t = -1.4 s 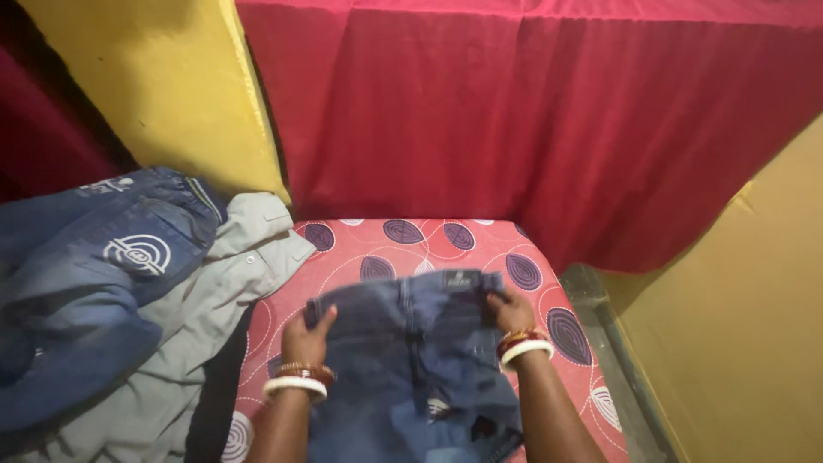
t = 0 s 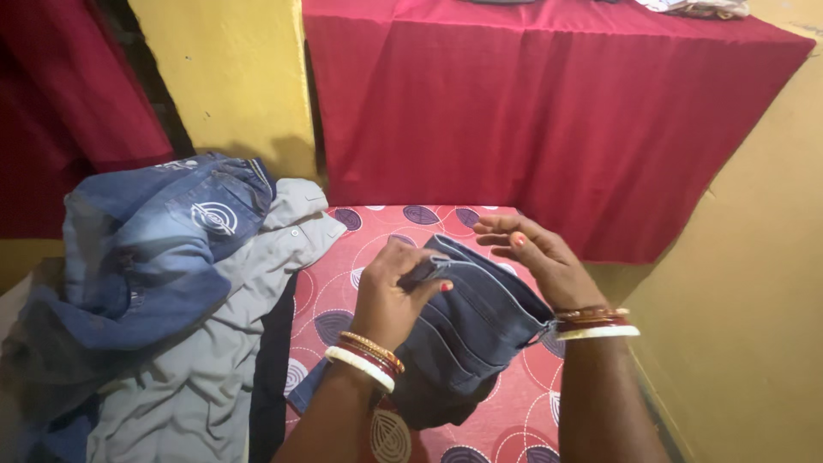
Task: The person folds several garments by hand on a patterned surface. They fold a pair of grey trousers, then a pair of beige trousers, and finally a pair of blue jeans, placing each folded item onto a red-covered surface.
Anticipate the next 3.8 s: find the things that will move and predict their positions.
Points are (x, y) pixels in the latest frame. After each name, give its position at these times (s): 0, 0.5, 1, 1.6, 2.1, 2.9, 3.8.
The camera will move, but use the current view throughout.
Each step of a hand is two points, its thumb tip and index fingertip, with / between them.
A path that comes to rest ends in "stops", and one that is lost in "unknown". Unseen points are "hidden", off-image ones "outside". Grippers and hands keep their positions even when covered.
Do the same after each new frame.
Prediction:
small blue denim jeans: (457, 341) (452, 355) (482, 326) (468, 344) (469, 371) (514, 334) (479, 335)
left hand: (449, 284)/(440, 256) (468, 284)/(427, 215) (459, 312)/(450, 297) (458, 294)/(457, 274) (483, 294)/(479, 265) (445, 312)/(447, 303) (504, 277)/(493, 264)
right hand: (506, 239)/(484, 222) (451, 283)/(464, 260) (522, 248)/(531, 228) (561, 236)/(572, 221) (475, 304)/(472, 256) (543, 251)/(552, 232) (488, 300)/(471, 268)

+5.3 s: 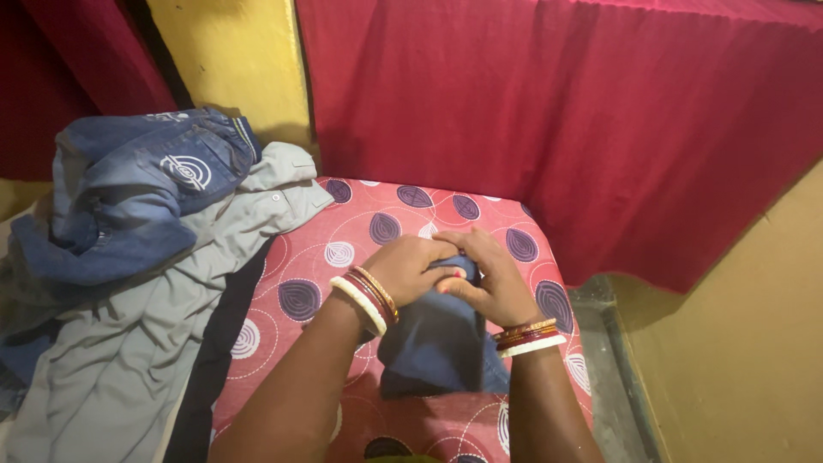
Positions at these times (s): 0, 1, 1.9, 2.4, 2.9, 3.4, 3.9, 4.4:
small blue denim jeans: (437, 334) (480, 297) (421, 333) (420, 334) (420, 327) (417, 338) (448, 329) (451, 333)
left hand: (454, 269)/(456, 256) (358, 251)/(359, 239) (409, 253)/(412, 262) (408, 264)/(401, 272) (368, 257)/(365, 252) (339, 258)/(333, 256) (326, 282)/(321, 281) (316, 341)/(306, 337)
right hand: (438, 288)/(441, 241) (516, 230)/(519, 234) (415, 271)/(421, 260) (415, 263)/(418, 259) (432, 302)/(433, 272) (446, 358)/(495, 320) (508, 326)/(506, 283) (416, 372)/(424, 332)

